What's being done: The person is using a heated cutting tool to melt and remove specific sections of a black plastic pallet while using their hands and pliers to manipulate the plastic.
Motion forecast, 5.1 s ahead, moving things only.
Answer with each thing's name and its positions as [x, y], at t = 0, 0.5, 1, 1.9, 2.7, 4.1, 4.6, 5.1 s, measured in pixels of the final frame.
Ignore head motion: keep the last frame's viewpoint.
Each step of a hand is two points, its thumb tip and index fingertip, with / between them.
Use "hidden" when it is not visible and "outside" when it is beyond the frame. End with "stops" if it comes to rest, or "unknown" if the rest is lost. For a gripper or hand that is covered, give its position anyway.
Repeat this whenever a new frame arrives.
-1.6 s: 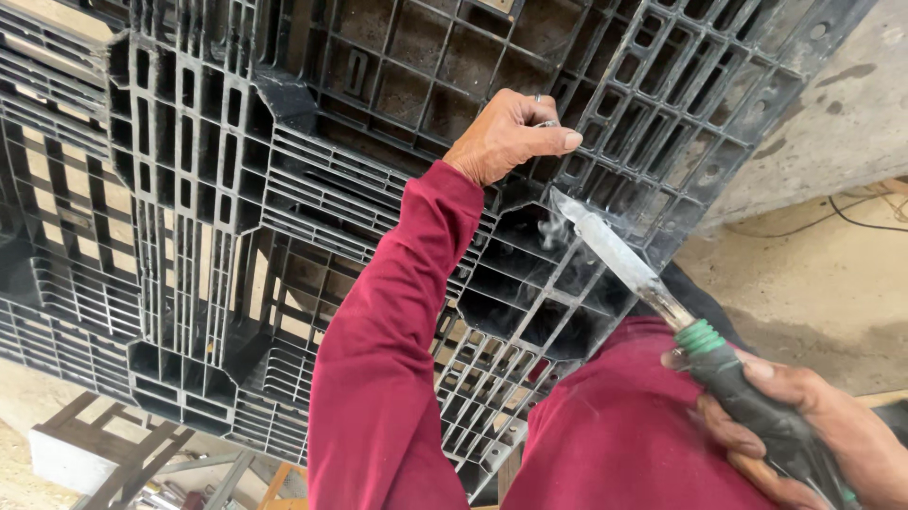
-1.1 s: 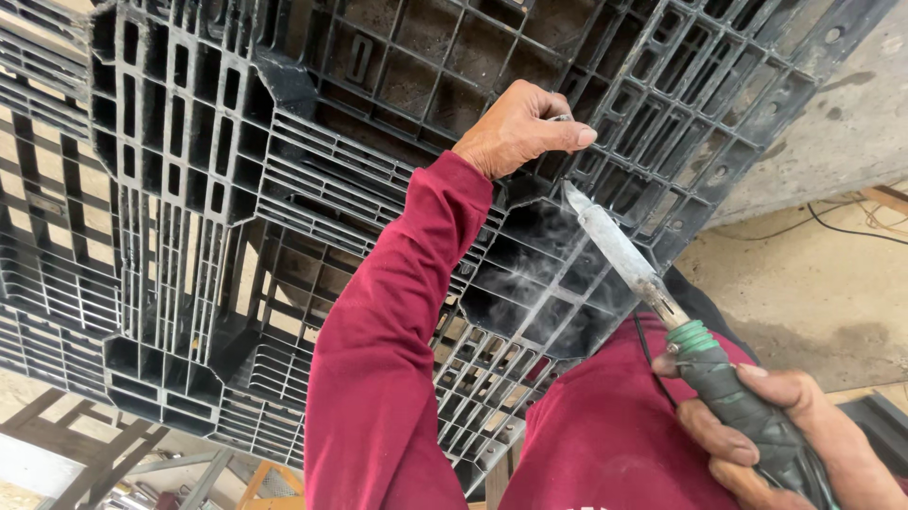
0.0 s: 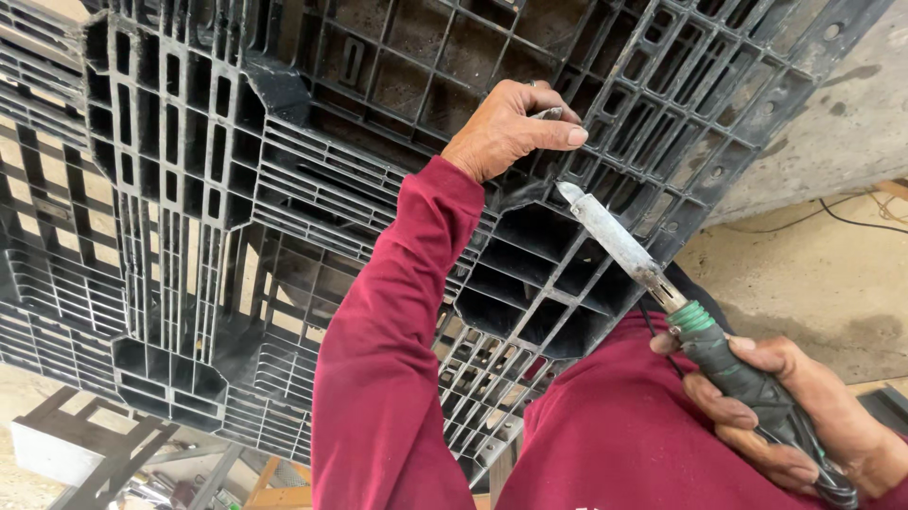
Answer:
soldering iron with green and black handle: [671, 297] [667, 298] [660, 303] [693, 314] [813, 234] [747, 188] [771, 186] hidden
small dark plastic strip: [549, 115] [554, 129] [553, 133] [527, 126] [547, 125] [534, 136] [534, 138] [529, 142]
left hand: [582, 137]/[577, 133] [580, 153]/[557, 142] [567, 157]/[552, 148] [555, 145]/[554, 146] [564, 156]/[565, 147] [552, 168]/[554, 155] [552, 172]/[553, 158] [548, 173]/[548, 161]
right hand: [740, 341]/[670, 345] [735, 337]/[666, 346] [731, 342]/[669, 354] [726, 396]/[743, 321] [852, 267]/[813, 198] [857, 208]/[775, 152] [858, 200]/[781, 150] unknown

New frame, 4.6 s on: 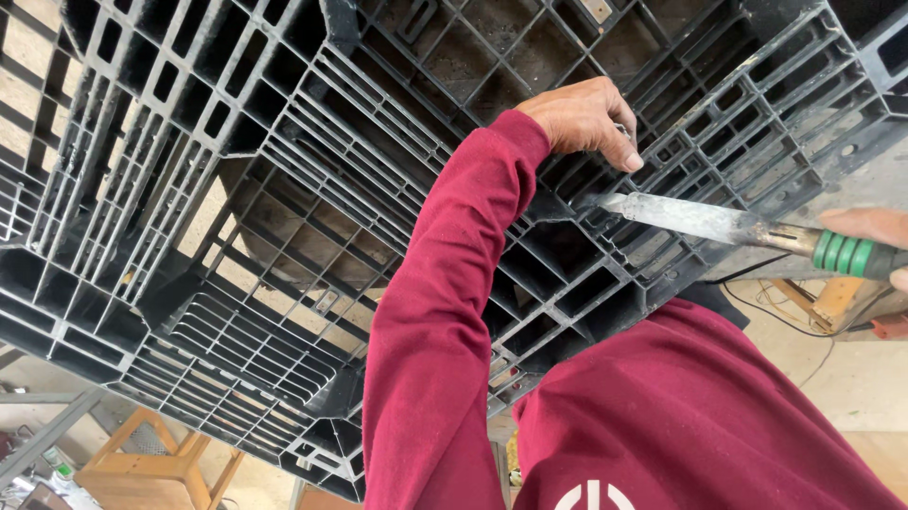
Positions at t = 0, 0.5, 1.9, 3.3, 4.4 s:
soldering iron with green and black handle: [797, 239] hidden [743, 258] [753, 286] [773, 267]
small dark plastic strip: [621, 130] [615, 132] [603, 136] [595, 133] [594, 136]
left hand: [635, 170]/[629, 156] [631, 169]/[625, 159] [639, 153]/[623, 153] [627, 153]/[613, 154] [625, 154]/[611, 154]

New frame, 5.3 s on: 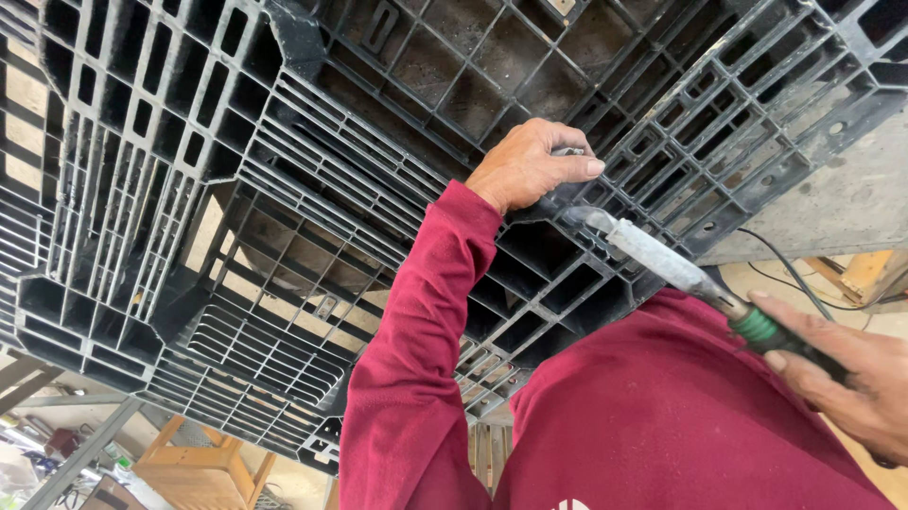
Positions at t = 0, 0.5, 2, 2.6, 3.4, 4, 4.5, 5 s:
soldering iron with green and black handle: [729, 303] [703, 307] [757, 232] [756, 180] [639, 113] [631, 114] [650, 113] [711, 206]
small dark plastic strip: [569, 152] [565, 154] [458, 140] [455, 140] [444, 142] [437, 144] [432, 138] [438, 136]
left hand: [598, 169]/[589, 169] [594, 170]/[584, 169] [471, 119]/[459, 122] [464, 117]/[455, 121] [450, 115]/[440, 118] [445, 114]/[432, 115] [445, 108]/[434, 107] [455, 104]/[441, 98]
right hand: [771, 359]/[769, 301] [741, 363]/[733, 301] [802, 233]/[848, 251] [807, 191]/[803, 145] [783, 36]/[656, 75] [753, 44]/[648, 78] [824, 50]/[697, 75] [814, 271]/[775, 216]

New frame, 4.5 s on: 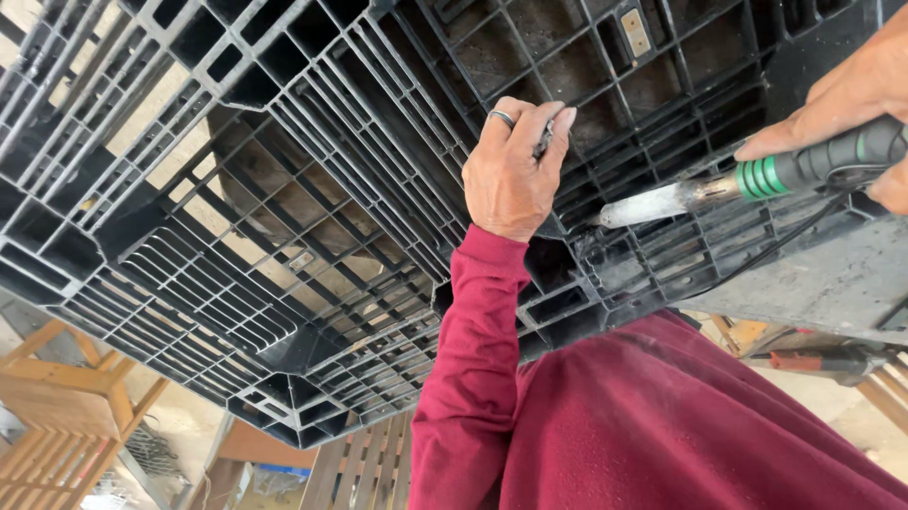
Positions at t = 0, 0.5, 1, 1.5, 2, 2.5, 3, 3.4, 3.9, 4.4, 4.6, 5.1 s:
soldering iron with green and black handle: [718, 187] [733, 288] [688, 343] [678, 344] [670, 343] [688, 352] [717, 360] [713, 351] [717, 359] [642, 349] [640, 349] [693, 333]
small dark plastic strip: [543, 139] [553, 140] [584, 139] [585, 141] [582, 136] [580, 144] [628, 216] [611, 213] [594, 197] [575, 180] [562, 179] [622, 221]
left hand: [572, 116]/[559, 109] [587, 118]/[572, 105] [623, 126]/[606, 112] [624, 128]/[608, 117] [619, 127]/[605, 115] [621, 129]/[609, 118] [660, 240]/[642, 215] [652, 236]/[633, 215] [649, 189]/[640, 169] [607, 151]/[606, 129] [573, 144]/[586, 126] [609, 235]/[613, 210]
right hand: [898, 197]/[775, 170] [801, 375]/[782, 316] [717, 416]/[701, 367] [708, 414]/[689, 362] [695, 415]/[685, 363] [693, 425]/[712, 368] [744, 427]/[758, 377] [747, 422]/[746, 370] [731, 438]/[748, 382] [667, 420]/[666, 371] [655, 424]/[661, 371] [676, 414]/[712, 352]

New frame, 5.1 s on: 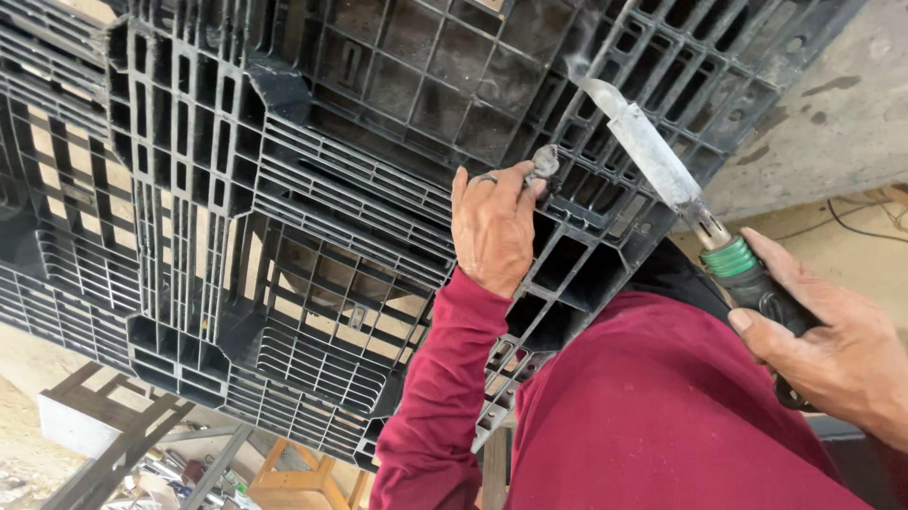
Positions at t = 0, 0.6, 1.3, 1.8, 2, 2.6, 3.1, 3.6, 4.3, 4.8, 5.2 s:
soldering iron with green and black handle: [712, 232] [689, 302] [667, 308] [660, 308] [661, 307] [664, 304] [707, 307] [712, 269] [705, 222] [722, 247] [698, 275]
small dark plastic strip: [542, 166] [493, 192] [520, 166] [521, 167] [520, 169] [517, 167] [498, 156] [503, 153] [505, 149] [498, 148] [488, 145]
left hand: [538, 184]/[527, 161] [502, 203]/[505, 174] [538, 138]/[535, 148] [534, 139]/[528, 151] [532, 137]/[526, 151] [531, 133]/[527, 147] [526, 129]/[520, 147] [530, 125]/[518, 148] [529, 122]/[515, 149] [521, 118]/[514, 143] [516, 113]/[513, 122]
right hand: [740, 328]/[748, 243] [722, 380]/[719, 307] [714, 382]/[699, 324] [702, 382]/[680, 334] [705, 382]/[683, 337] [706, 376]/[685, 336] [750, 393]/[739, 312] [769, 335]/[750, 268] [802, 274]/[725, 210] [783, 326]/[757, 248] [762, 331]/[737, 303]

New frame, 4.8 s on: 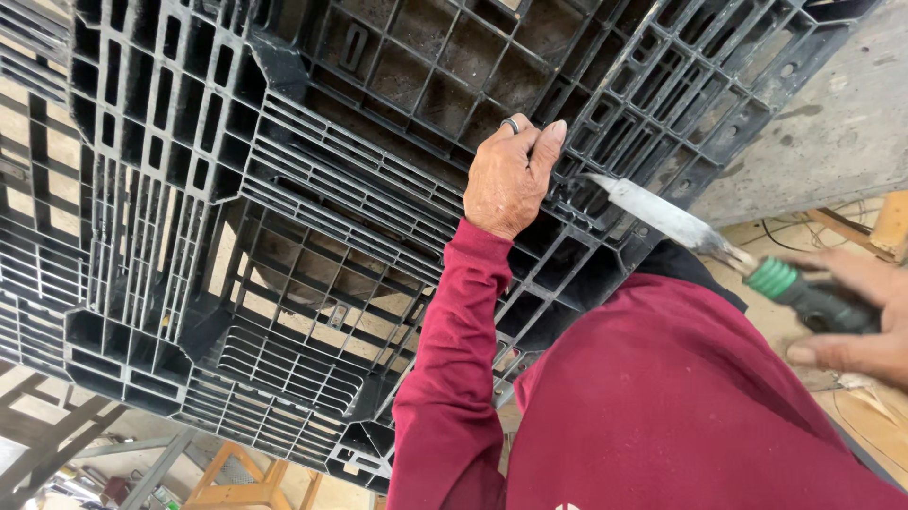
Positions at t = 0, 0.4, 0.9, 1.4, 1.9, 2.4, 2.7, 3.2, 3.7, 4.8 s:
soldering iron with green and black handle: [741, 261] [712, 286] [714, 263] [705, 235] [722, 267] [674, 285] [666, 282] [663, 284] [712, 292] [697, 204]
small dark plastic strip: [532, 153] [525, 150] [524, 149] [520, 148] [511, 148] [505, 153] [504, 155] [502, 154] [520, 153] [516, 151]
left hand: [562, 125]/[546, 148] [559, 120]/[549, 128] [556, 119]/[550, 128] [553, 114]/[547, 122] [541, 116]/[536, 124] [538, 121]/[531, 134] [535, 124]/[530, 136] [536, 124]/[532, 136] [552, 133]/[541, 141] [551, 128]/[542, 133]
right hand: [797, 339]/[776, 263] [775, 343]/[748, 314] [777, 315]/[756, 264] [823, 273]/[741, 235] [791, 316]/[755, 269] [730, 335]/[699, 299] [715, 330]/[690, 295] [713, 337]/[684, 298] [750, 359]/[749, 288] [737, 236]/[763, 228]

